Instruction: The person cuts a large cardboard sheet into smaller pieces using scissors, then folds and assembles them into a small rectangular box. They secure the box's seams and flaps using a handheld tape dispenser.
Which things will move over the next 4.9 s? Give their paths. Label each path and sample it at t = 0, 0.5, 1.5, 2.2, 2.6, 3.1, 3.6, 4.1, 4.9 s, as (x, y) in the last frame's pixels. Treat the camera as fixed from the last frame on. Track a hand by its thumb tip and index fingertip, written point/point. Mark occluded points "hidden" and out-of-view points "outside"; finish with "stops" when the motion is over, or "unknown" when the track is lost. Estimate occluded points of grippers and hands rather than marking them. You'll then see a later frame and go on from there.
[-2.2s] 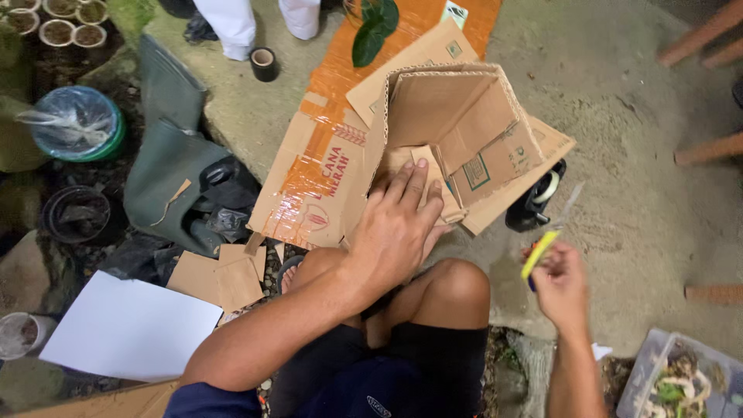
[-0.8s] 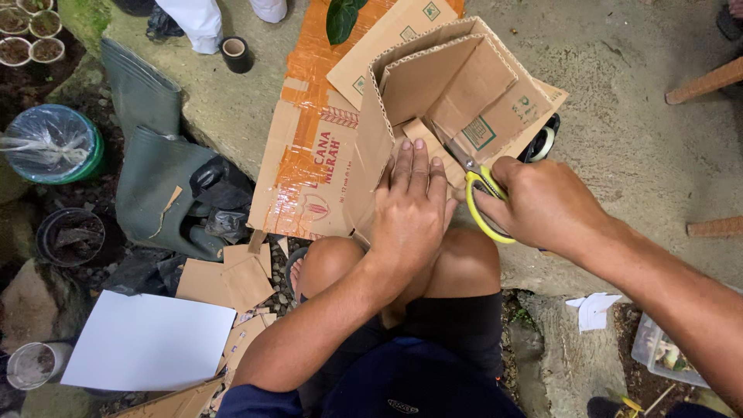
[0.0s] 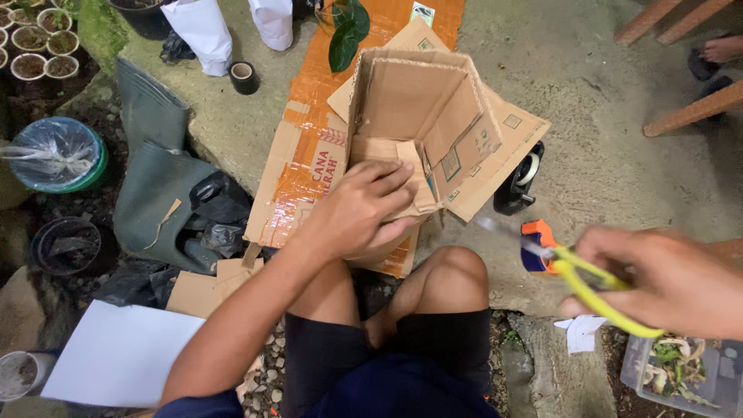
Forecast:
open cardboard box: (416, 134) (406, 150) (433, 159) (435, 178) (425, 180) (418, 180) (428, 178) (411, 192) (398, 194)
yellow-handled scissors: (560, 258) (655, 134) (494, 81) (593, 83) (543, 85) (536, 89) (470, 103) (451, 115) (442, 124)
left hand: (411, 222)/(410, 192) (386, 232)/(408, 205) (448, 242)/(437, 190) (437, 113)/(438, 92) (430, 112)/(429, 100) (423, 121)/(418, 110) (420, 120)/(414, 123) (421, 118)/(417, 120) (410, 109)/(407, 104)
right hand: (559, 309)/(574, 279) (649, 155)/(672, 123) (486, 138)/(492, 111) (567, 148)/(600, 69) (543, 128)/(578, 57) (573, 100)/(577, 49) (569, 76)/(590, 93) (532, 102)/(556, 121) (490, 113)/(512, 124)

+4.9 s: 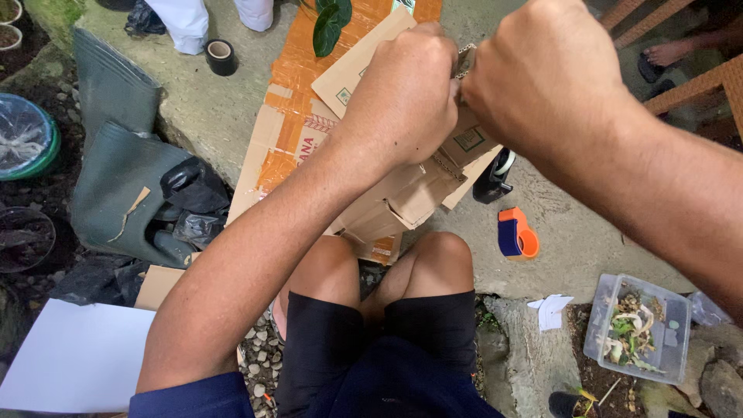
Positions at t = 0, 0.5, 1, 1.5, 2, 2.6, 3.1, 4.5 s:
open cardboard box: (424, 168) (419, 167) (415, 172) (410, 154) (402, 155) (408, 154) (405, 154) (443, 159)
yellow-handled scissors: (471, 101) (464, 106) (520, 81) (590, 49) (547, 64) (547, 91) (522, 111) hidden
left hand: (442, 83)/(439, 79) (442, 79)/(437, 80) (443, 81)/(437, 81) (441, 65)/(438, 64) (442, 66)/(440, 69) (451, 56)/(445, 57) (452, 61)/(442, 61) (438, 116)/(427, 108)
right hand: (519, 90)/(541, 101) (521, 97)/(543, 109) (503, 112)/(525, 115) (498, 86)/(530, 74) (499, 114)/(514, 117) (478, 125)/(500, 131) (476, 140)/(483, 139) (483, 162)/(522, 146)

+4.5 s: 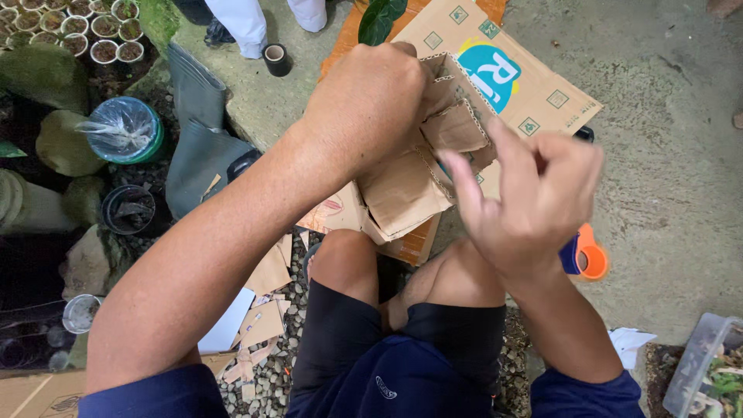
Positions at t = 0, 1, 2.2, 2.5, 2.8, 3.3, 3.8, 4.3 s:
open cardboard box: (420, 151) (429, 149) (417, 126) (405, 130) (399, 134) (413, 152) (418, 152) (401, 152)
left hand: (411, 101)/(399, 92) (451, 83)/(441, 59) (379, 164)/(355, 122) (378, 170)/(354, 127) (376, 173)/(353, 130) (356, 190)/(319, 148) (395, 243)/(414, 195) (393, 236)/(410, 206)
right hand: (453, 156)/(493, 136) (530, 217)/(551, 207) (424, 186)/(422, 174) (414, 137)/(408, 82) (426, 135)/(419, 84) (428, 205)/(423, 191) (434, 227)/(425, 195) (449, 237)/(467, 214)

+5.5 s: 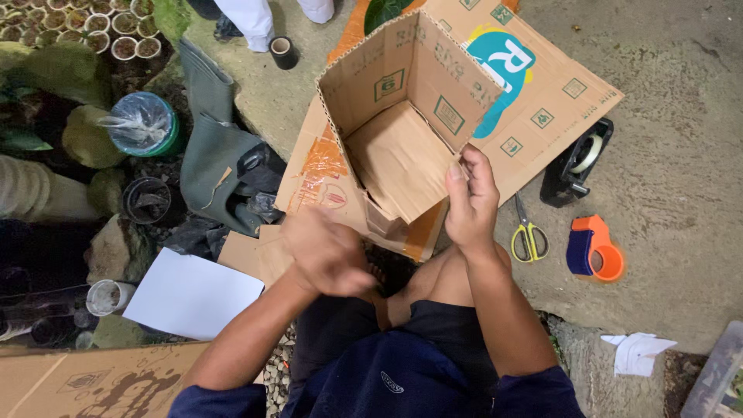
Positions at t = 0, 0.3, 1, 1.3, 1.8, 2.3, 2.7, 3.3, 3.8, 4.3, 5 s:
open cardboard box: (401, 122) (405, 126) (382, 134) (385, 130) (385, 132) (384, 121) (383, 129) stops
yellow-handled scissors: (525, 229) (525, 229) (525, 229) (525, 229) (525, 229) (525, 237) (516, 269) (444, 230) (456, 211) (457, 207) (462, 190)
left hand: (380, 268)/(360, 230) (351, 178)/(347, 146) (412, 233)/(433, 183) (413, 219)/(436, 172) (408, 224)/(428, 177) (411, 219)/(427, 172) (418, 257)/(431, 173) (415, 218)/(432, 171) (408, 223)/(430, 179) (409, 227)/(418, 180) (406, 222)/(432, 180)
right hand: (455, 170)/(455, 147) (460, 165)/(457, 146) (446, 124)/(428, 114) (450, 123)/(429, 113) (523, 228)/(532, 215) (518, 254)/(537, 246) (486, 306)/(491, 277) (419, 269)/(433, 250) (429, 243)/(442, 258) (436, 236)/(440, 264) (438, 220)/(441, 242)

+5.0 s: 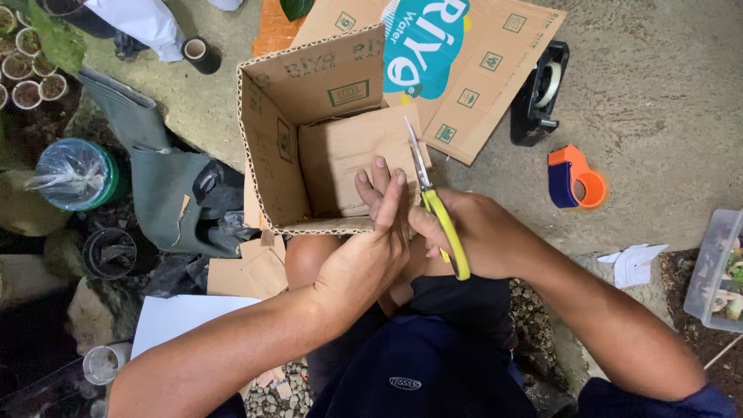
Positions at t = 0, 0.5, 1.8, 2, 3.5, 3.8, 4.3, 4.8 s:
open cardboard box: (325, 139) (325, 141) (329, 145) (327, 149) (276, 162) (308, 141) (308, 117) (320, 115)
yellow-handled scissors: (430, 195) (427, 190) (432, 207) (434, 207) (377, 90) (459, 139) (448, 249) (178, 274)
left hand: (384, 226)/(396, 174) (384, 229)/(397, 179) (381, 231)/(393, 179) (387, 231)/(398, 179) (358, 233)/(348, 205) (336, 235)/(348, 209) (336, 233)/(297, 189) (334, 238)/(300, 225)
right hand: (415, 213)/(426, 229) (407, 203)/(417, 225) (409, 211)/(424, 220) (411, 210)/(435, 219) (355, 92)/(381, 77) (421, 103)/(439, 99) (465, 194)/(471, 196) (355, 182)/(395, 124)

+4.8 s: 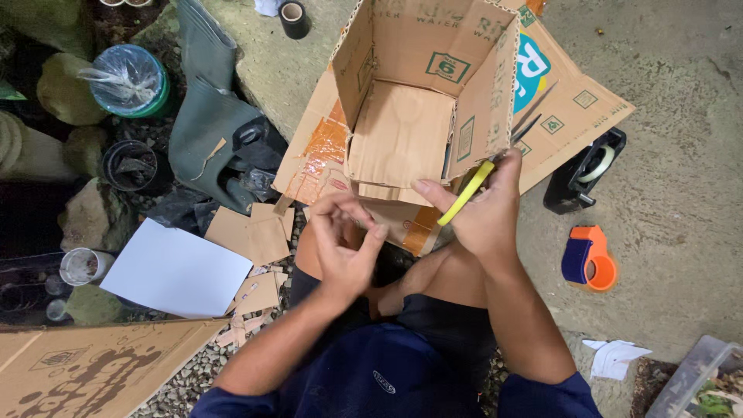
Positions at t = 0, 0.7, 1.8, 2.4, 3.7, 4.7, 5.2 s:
open cardboard box: (418, 110) (409, 107) (434, 150) (430, 154) (425, 103) (415, 109) (421, 107)
yellow-handled scissors: (488, 168) (528, 232) (540, 233) (536, 232) (516, 245) (535, 227) (535, 227)
narrow cardboard strip: hidden hidden (388, 232) (388, 235) (452, 240) hidden hidden
left hand: (384, 223)/(355, 198) (401, 202)/(412, 226) (409, 228)/(411, 239) (410, 231)/(414, 236) (430, 268)/(438, 230) (389, 209)/(354, 94) (394, 195)/(357, 90)
right hand: (417, 182)/(476, 146) (539, 266)/(535, 257) (513, 234)/(500, 226) (506, 233)/(500, 227) (519, 285)/(523, 253) (430, 220)/(452, 190) (436, 196)/(431, 176)

